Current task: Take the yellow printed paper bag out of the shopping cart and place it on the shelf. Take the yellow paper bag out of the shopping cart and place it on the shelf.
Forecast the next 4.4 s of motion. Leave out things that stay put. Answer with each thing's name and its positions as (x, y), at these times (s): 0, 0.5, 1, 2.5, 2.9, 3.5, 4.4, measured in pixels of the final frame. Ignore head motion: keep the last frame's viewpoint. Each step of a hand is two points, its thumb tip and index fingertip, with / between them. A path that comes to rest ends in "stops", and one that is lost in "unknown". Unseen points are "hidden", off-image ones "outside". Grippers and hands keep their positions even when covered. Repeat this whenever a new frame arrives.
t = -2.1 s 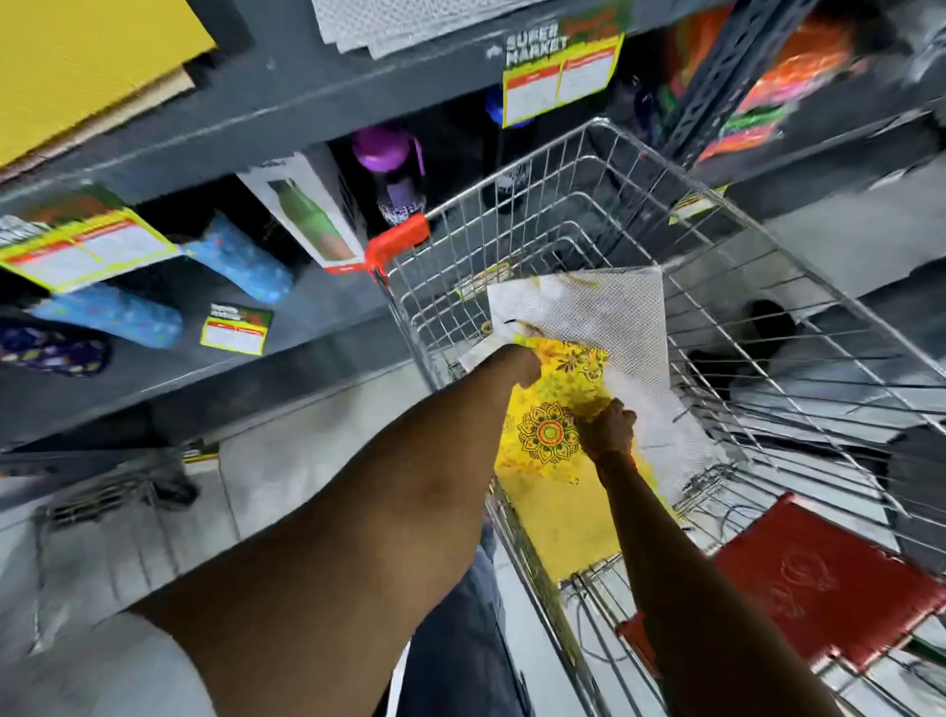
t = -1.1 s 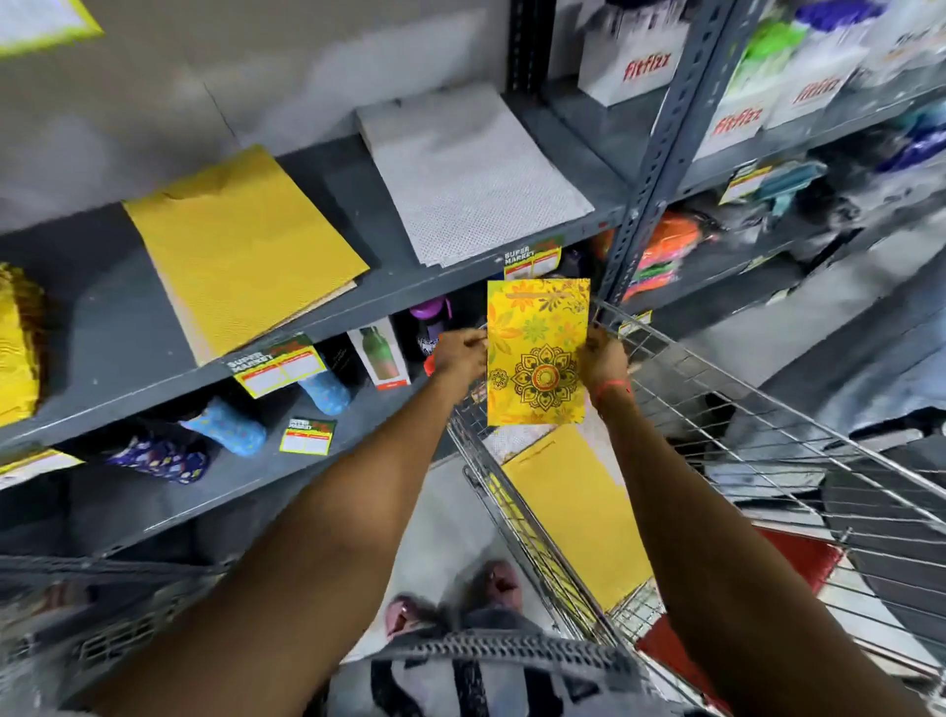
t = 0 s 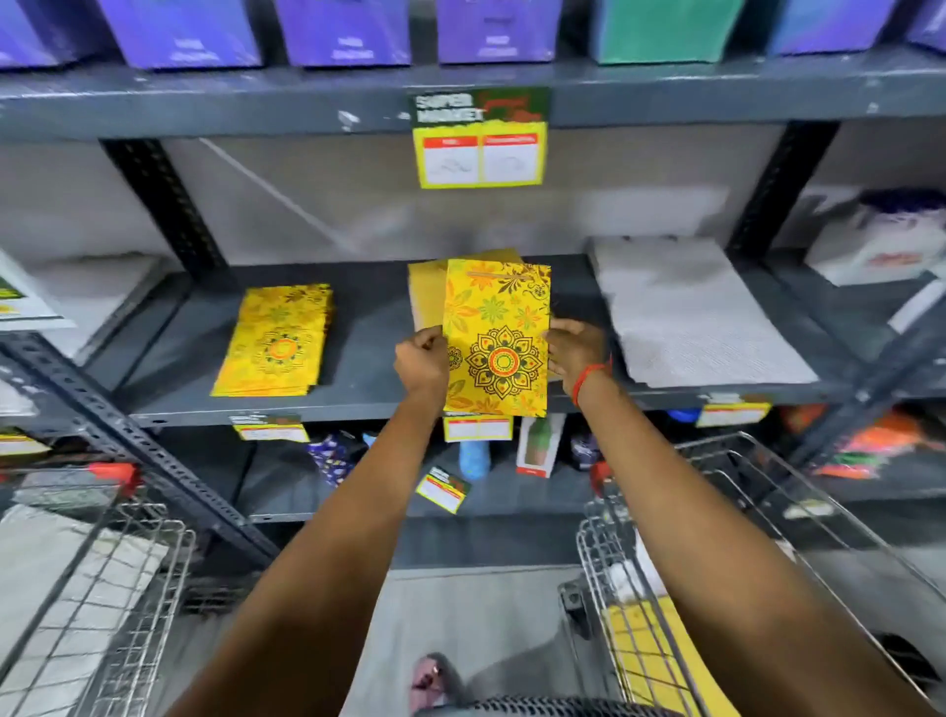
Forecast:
yellow printed paper bag: (497, 339) (274, 316) (267, 328) hidden hidden hidden (269, 333)
plain yellow paper bag: (662, 658) hidden hidden (707, 683) (712, 680) (738, 568) (670, 341)
left hand: (426, 343)/(432, 334) (219, 330)/(230, 320) (211, 332)/(215, 332) unknown
right hand: (539, 340)/(531, 336) (324, 334)/(333, 321) (310, 334)/(321, 316) (729, 639)/(752, 631) (733, 637)/(732, 651) (801, 569)/(783, 572) (743, 384)/(727, 381)

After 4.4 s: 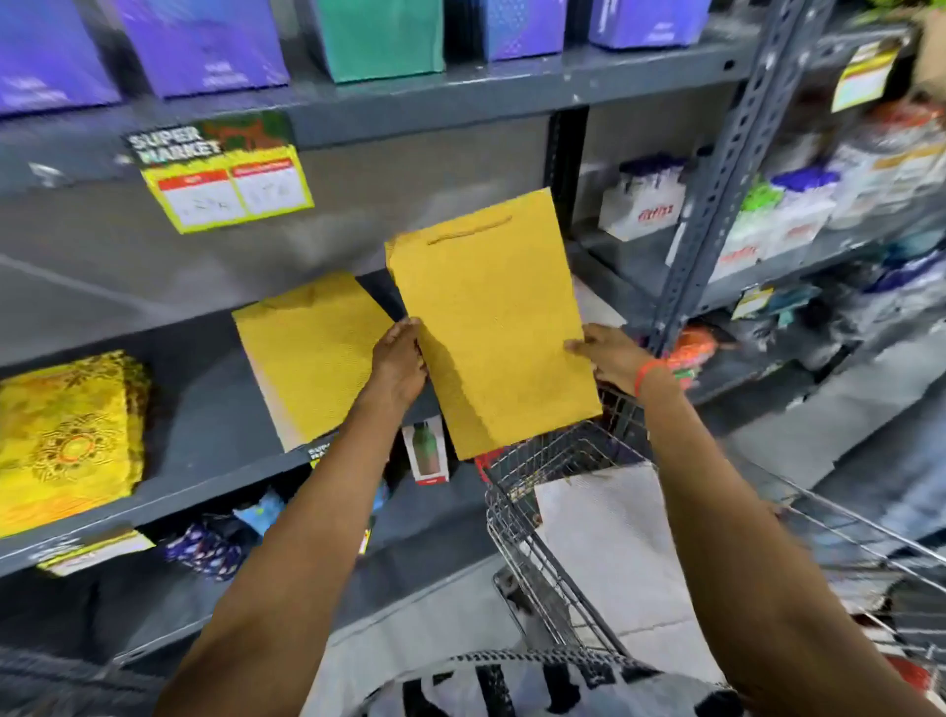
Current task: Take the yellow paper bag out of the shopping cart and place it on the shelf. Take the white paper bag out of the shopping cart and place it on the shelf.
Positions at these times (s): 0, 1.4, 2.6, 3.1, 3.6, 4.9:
plain yellow paper bag: (494, 324) (337, 344) hidden hidden (321, 356) (321, 356)
white dotted paper bag: (621, 562) (621, 562) (624, 555) (627, 558) (641, 502) (530, 299)
left hand: (415, 327)/(420, 322) (296, 374)/(259, 371) unknown
right hand: (566, 343)/(555, 345) (403, 322)/(414, 310) (681, 558)/(690, 536) (688, 545)/(686, 541) (710, 507)/(701, 502) (611, 296)/(596, 312)

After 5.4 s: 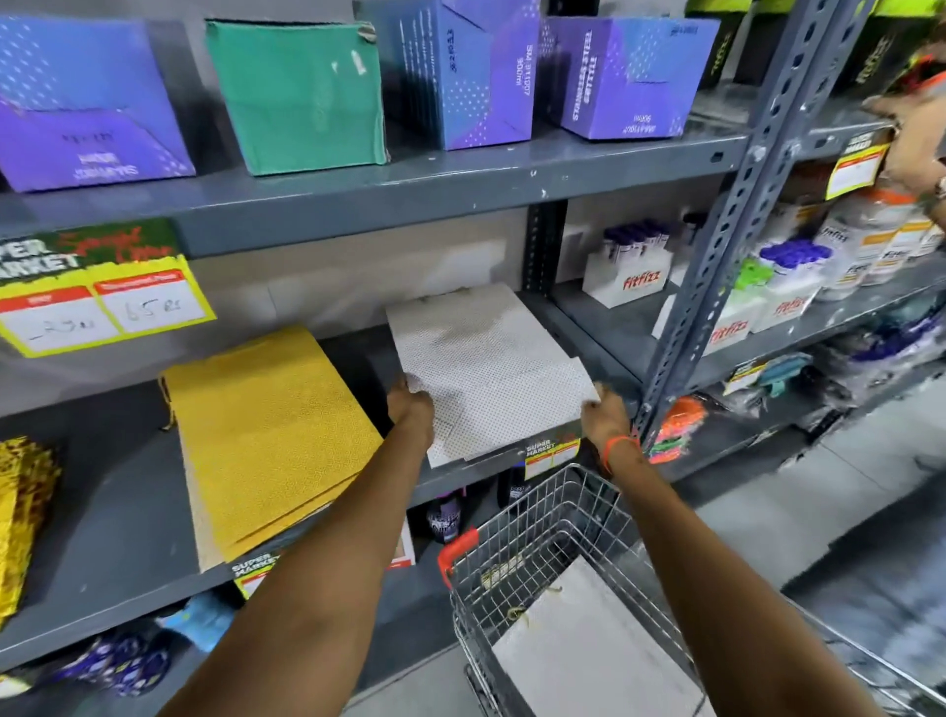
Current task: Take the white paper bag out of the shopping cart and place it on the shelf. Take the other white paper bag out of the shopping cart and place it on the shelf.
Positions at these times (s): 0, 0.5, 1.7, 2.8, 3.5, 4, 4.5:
white dotted paper bag: (485, 370) (488, 364) hidden (431, 341) (431, 341) (431, 341) hidden
white dotted paper bag: (591, 650) (591, 650) (609, 683) (608, 589) (601, 445) (502, 394) (473, 368)
left hand: (414, 398)/(409, 375) (456, 409)/(428, 387) unknown
right hand: (596, 404)/(596, 386) (593, 410)/(602, 392) (629, 665)/(651, 642) (688, 596)/(694, 592) (705, 452)/(700, 463) (608, 392)/(595, 391) (603, 394)/(593, 396)

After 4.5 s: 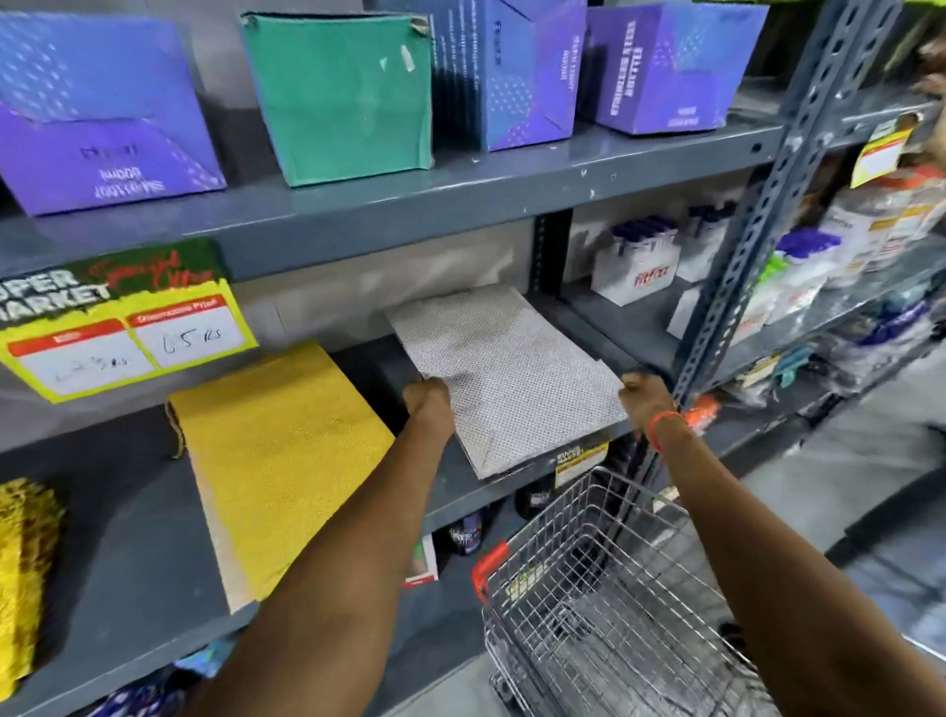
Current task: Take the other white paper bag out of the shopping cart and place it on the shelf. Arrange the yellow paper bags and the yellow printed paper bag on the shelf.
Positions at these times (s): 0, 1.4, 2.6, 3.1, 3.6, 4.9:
plain yellow paper bag: (284, 455) (284, 455) (284, 455) (284, 455) (284, 455) (303, 440)
white dotted paper bag: (506, 377) (504, 370) (501, 370) (500, 368) (500, 369) (531, 350)
stack of plain yellow paper bags: (281, 467) (281, 467) (281, 467) (281, 467) (281, 467) (310, 452)
left hand: (435, 384)/(416, 377) (510, 465)/(455, 423) (505, 460)/(475, 453) (507, 462)/(478, 453) (509, 464)/(486, 463) (274, 482)/(251, 472)
right hand: (632, 395)/(623, 399) (614, 413)/(616, 404) (620, 420)/(621, 398) (616, 421)/(620, 403) (613, 419)/(624, 393) (353, 458)/(388, 427)

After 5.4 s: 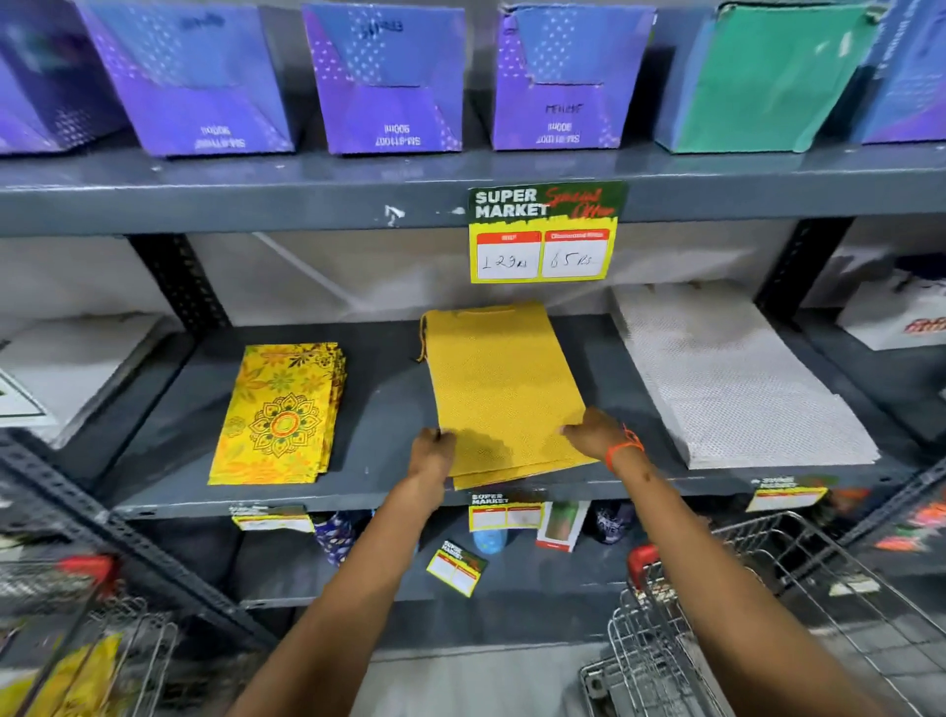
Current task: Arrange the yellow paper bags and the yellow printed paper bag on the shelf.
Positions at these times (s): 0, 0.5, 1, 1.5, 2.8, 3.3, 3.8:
plain yellow paper bag: (503, 387) (500, 386) (500, 389) (496, 388) (466, 389) stops
stack of plain yellow paper bags: (503, 399) (500, 395) (500, 396) (497, 395) (464, 394) stops
stack of yellow printed paper bags: (282, 415) (282, 415) (282, 415) (282, 415) (339, 421) stops
left hand: (454, 439)/(455, 441) (450, 490)/(448, 445) (454, 486)/(441, 442) (430, 466)/(384, 405) (227, 492)/(223, 459) (226, 491)/(218, 462) (229, 491)/(226, 450)
right hand: (560, 425)/(581, 422) (545, 480)/(563, 439) (570, 481)/(572, 437) (504, 452)/(521, 416) (295, 492)/(326, 429) (285, 492)/(314, 438) (292, 493)/(322, 435)

